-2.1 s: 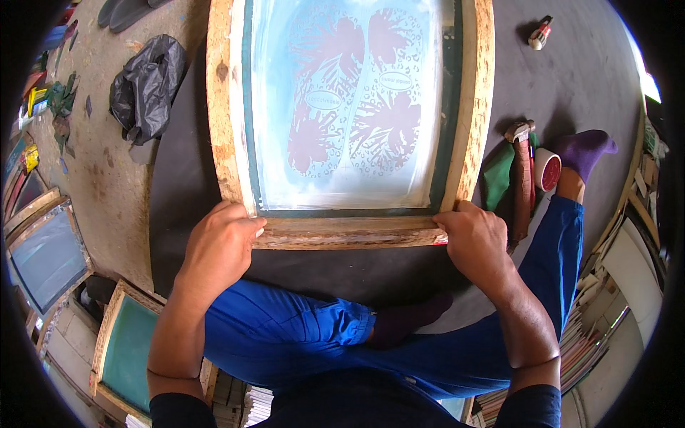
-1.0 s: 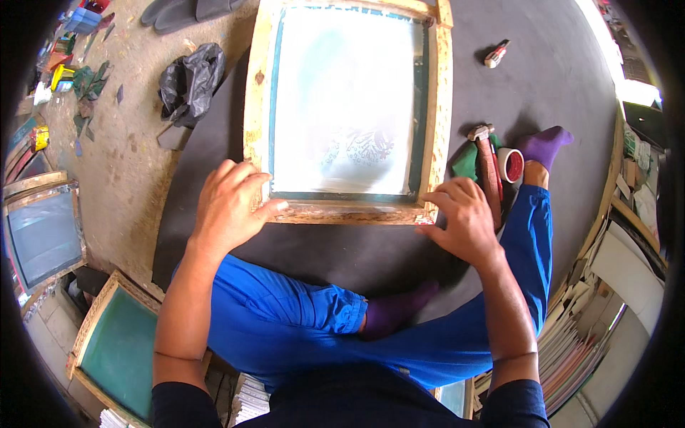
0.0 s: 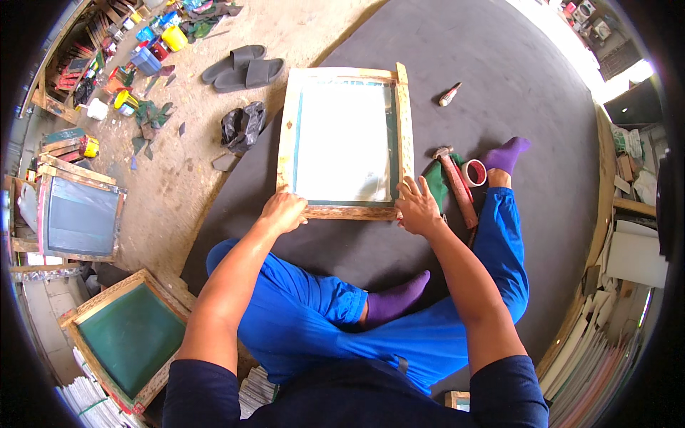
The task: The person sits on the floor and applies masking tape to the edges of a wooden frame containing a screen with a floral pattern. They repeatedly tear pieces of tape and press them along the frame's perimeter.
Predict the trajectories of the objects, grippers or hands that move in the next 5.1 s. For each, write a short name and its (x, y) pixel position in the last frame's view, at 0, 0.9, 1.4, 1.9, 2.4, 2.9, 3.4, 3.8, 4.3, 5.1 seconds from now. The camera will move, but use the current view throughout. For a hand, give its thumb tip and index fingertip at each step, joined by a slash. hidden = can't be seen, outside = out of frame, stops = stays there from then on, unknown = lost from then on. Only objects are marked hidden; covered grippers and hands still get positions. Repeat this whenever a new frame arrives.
left hand: (302, 224)/(301, 209) (297, 222)/(303, 204) (296, 223)/(301, 206) (299, 222)/(304, 205) (299, 225)/(302, 206) (296, 211)/(298, 205) (289, 211)/(292, 207) (290, 213)/(294, 206) (339, 222)/(335, 206) (396, 228)/(392, 206)
right hand: (401, 225)/(400, 205) (405, 224)/(399, 206) (399, 194)/(397, 194) (396, 197)/(396, 192) (362, 203)/(365, 206) (400, 218)/(397, 205) (403, 217)/(398, 208) (406, 220)/(399, 209) (439, 197)/(447, 195) (474, 184)/(475, 185)

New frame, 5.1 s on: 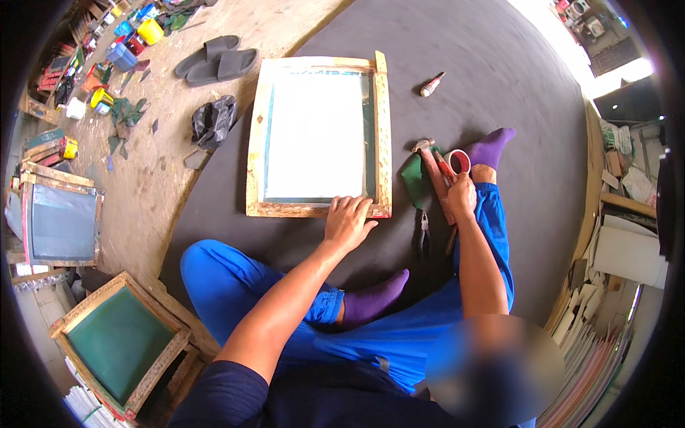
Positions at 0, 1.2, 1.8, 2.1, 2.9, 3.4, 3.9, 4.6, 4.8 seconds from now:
red utility knife: (446, 170) hidden hidden (409, 200) (431, 192) stops
left hand: (374, 223)/(369, 201) (373, 217)/(369, 205) (373, 216)/(369, 206) (373, 217)/(370, 206) (370, 232)/(375, 207) (369, 234)/(374, 208) (326, 216)/(324, 196) (290, 238)/(290, 198) (278, 244)/(269, 200)
right hand: (457, 177)/(458, 177) (399, 204)/(398, 204) (393, 204)/(394, 202) (418, 200)/(419, 198) (379, 195)/(401, 187) (391, 198)/(397, 195) (371, 215)/(371, 198) (357, 224)/(352, 199) (358, 224)/(353, 200)

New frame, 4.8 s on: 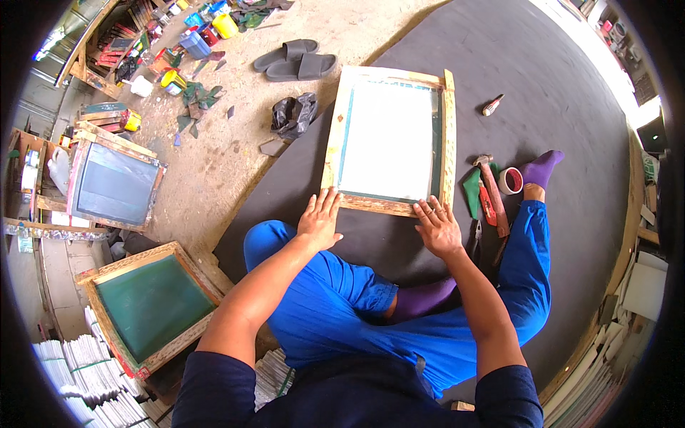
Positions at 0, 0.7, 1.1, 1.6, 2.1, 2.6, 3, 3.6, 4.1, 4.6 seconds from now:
left hand: (341, 236)/(339, 194) (356, 209)/(360, 194) (356, 215)/(350, 198) (322, 216)/(333, 190) (323, 214)/(333, 190) (328, 214)/(332, 191) (360, 227)/(366, 195) (346, 221)/(355, 191) (335, 206)/(344, 195) (339, 205)/(344, 196)
right hand: (418, 227)/(417, 204) (385, 217)/(388, 203) (392, 220)/(403, 204) (391, 220)/(401, 207) (391, 221)/(400, 207) (403, 224)/(415, 208) (384, 231)/(398, 192) (402, 222)/(412, 202) (414, 217)/(419, 204) (412, 219)/(420, 203)

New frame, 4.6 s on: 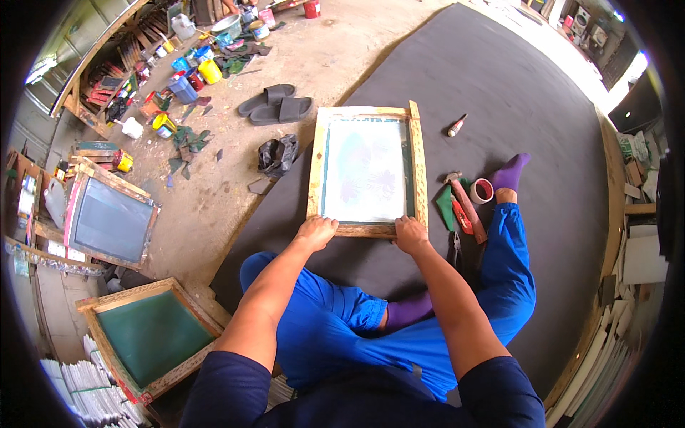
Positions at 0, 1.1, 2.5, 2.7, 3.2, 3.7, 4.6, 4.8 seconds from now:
wooden screen frame with floral pattern: (367, 170) (367, 170) (352, 183) (351, 183) (363, 181) (358, 200) (375, 198) (375, 198)
tape roll with red core: (482, 192) (482, 192) (482, 192) (482, 192) (482, 192) (482, 192) (466, 179) (454, 187)
left hand: (323, 236)/(328, 227) (328, 228)/(309, 220) (325, 229)/(305, 233) (326, 234)/(303, 236) (308, 212)/(290, 201) (291, 201)/(279, 179) (340, 180)/(329, 167) (399, 185)/(396, 172)
right hand: (392, 241)/(398, 226) (337, 227)/(350, 227) (409, 180)/(427, 162) (413, 157)/(420, 137) (440, 164)/(444, 161) (422, 232)/(434, 230) (464, 199)/(465, 193) (452, 212)/(453, 206)

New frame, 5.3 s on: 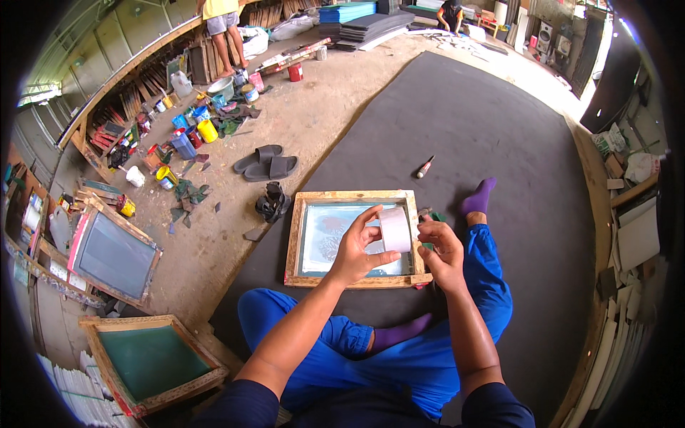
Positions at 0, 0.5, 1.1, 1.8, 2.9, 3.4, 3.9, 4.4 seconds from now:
tape roll with red core: (394, 230) (387, 229) (385, 233) (385, 236) (381, 243) (387, 250) (382, 259) (386, 261)
left hand: (397, 256)/(380, 205) (391, 251)/(374, 208) (381, 248)/(381, 218) (378, 248)/(382, 222) (385, 241)/(380, 234) (371, 236)/(369, 237) (359, 252)/(359, 252) (343, 248)/(343, 251)
right hand: (417, 247)/(418, 233) (407, 243)/(418, 227) (398, 236)/(403, 233) (402, 233)/(407, 234) (391, 233)/(395, 232) (384, 262)/(399, 241) (388, 269)/(389, 250) (393, 271)/(388, 250)

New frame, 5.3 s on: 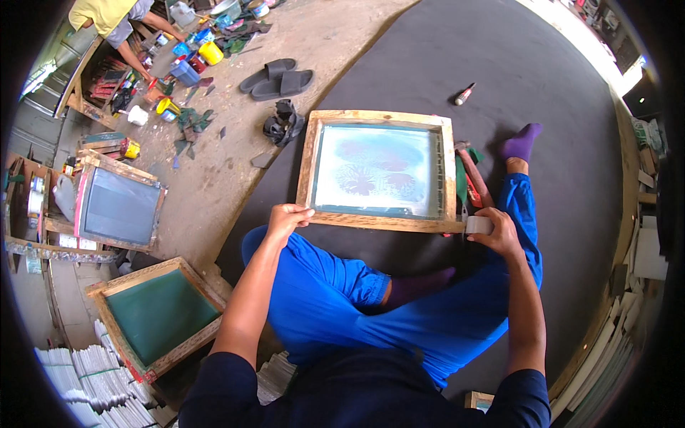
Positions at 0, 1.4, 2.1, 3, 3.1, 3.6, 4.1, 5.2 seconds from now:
red utility knife: (473, 193) (473, 193) (473, 193) (469, 184) (471, 186) (468, 188) (466, 223) (457, 236)
right hand: (471, 239)/(478, 216) (467, 237)/(472, 217) (455, 244)/(455, 217) (467, 187)/(468, 187) (468, 189)/(469, 189) (472, 197)/(476, 191) (471, 232)/(471, 217) (459, 246)/(456, 227)

